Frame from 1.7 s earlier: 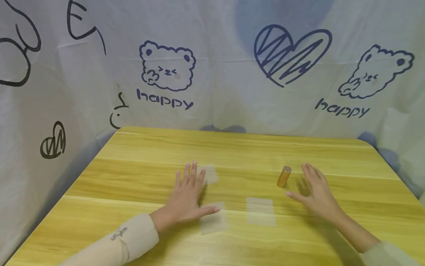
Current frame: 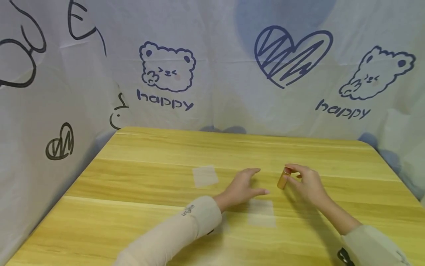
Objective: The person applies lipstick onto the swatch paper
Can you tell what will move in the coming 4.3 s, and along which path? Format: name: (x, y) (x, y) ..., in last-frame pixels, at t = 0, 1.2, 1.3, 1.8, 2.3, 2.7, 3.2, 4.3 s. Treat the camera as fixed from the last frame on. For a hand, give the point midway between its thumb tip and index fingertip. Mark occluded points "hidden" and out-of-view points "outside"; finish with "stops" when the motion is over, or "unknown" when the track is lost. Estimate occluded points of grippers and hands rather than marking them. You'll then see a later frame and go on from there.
gold lipstick tube with red bullet: (282, 184) (278, 184) (278, 184) (274, 181) (272, 181) (267, 184) (261, 192) (244, 198)
gold lipstick cap: (286, 174) (284, 175) (284, 175) (281, 174) (280, 174) (277, 178) (272, 188) (259, 198)
left hand: (260, 177) (276, 184) (276, 184) (277, 183) (275, 183) (269, 187) (261, 195) (246, 198)
right hand: (280, 169) (281, 169) (280, 169) (278, 170) (278, 170) (276, 175) (269, 184) (253, 198)

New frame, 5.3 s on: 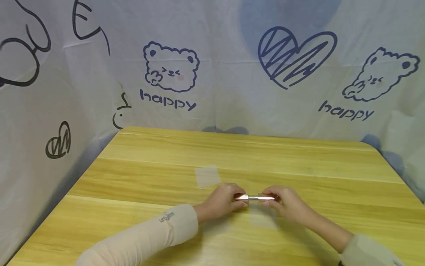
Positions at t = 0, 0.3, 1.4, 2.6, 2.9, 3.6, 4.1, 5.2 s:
gold lipstick tube with red bullet: (244, 197) (241, 194) (235, 190) (245, 190) (245, 191) (245, 191) (249, 193) (251, 192)
gold lipstick cap: (266, 197) (270, 194) (286, 176) (289, 179) stops
left hand: (243, 197) (240, 194) (232, 192) (241, 194) (243, 194) (244, 194) (247, 197) (250, 196)
right hand: (257, 196) (262, 194) (278, 178) (283, 179) (284, 179) (289, 176) (277, 180) (249, 186)

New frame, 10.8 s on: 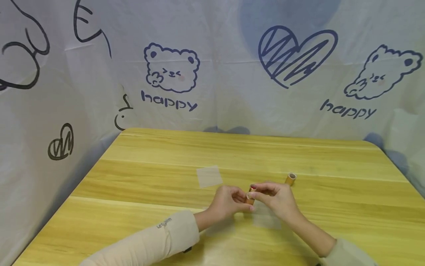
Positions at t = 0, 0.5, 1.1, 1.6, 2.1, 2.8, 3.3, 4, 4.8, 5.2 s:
gold lipstick tube with red bullet: (250, 196) (252, 195) (252, 196) (251, 195) (251, 194) (253, 193) (252, 194) (251, 193) (250, 190) (240, 184)
left hand: (248, 201) (250, 198) (250, 201) (249, 199) (249, 199) (251, 196) (250, 199) (250, 198) (247, 195) (238, 190)

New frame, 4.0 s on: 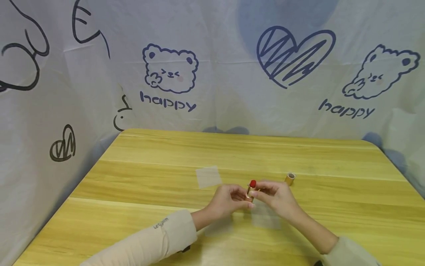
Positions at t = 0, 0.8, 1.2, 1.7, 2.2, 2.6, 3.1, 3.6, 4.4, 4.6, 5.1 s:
gold lipstick tube with red bullet: (250, 193) (249, 190) (239, 184) (218, 172) (197, 171) (191, 172) (189, 171) (186, 172) (190, 169) (192, 169) (195, 168)
left hand: (249, 198) (246, 195) (237, 191) (218, 178) (197, 177) (189, 175) (186, 172) (186, 170) (190, 168) (192, 167) (196, 165)
right hand: (246, 188) (245, 185) (244, 182) (244, 176) (232, 170) (223, 169) (217, 168) (213, 169) stops

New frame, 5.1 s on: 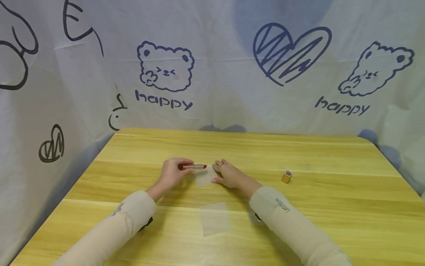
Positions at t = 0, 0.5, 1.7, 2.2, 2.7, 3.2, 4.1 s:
gold lipstick tube with red bullet: (192, 167) (196, 165) (201, 165) stops
left hand: (193, 165) (198, 163) (202, 163) stops

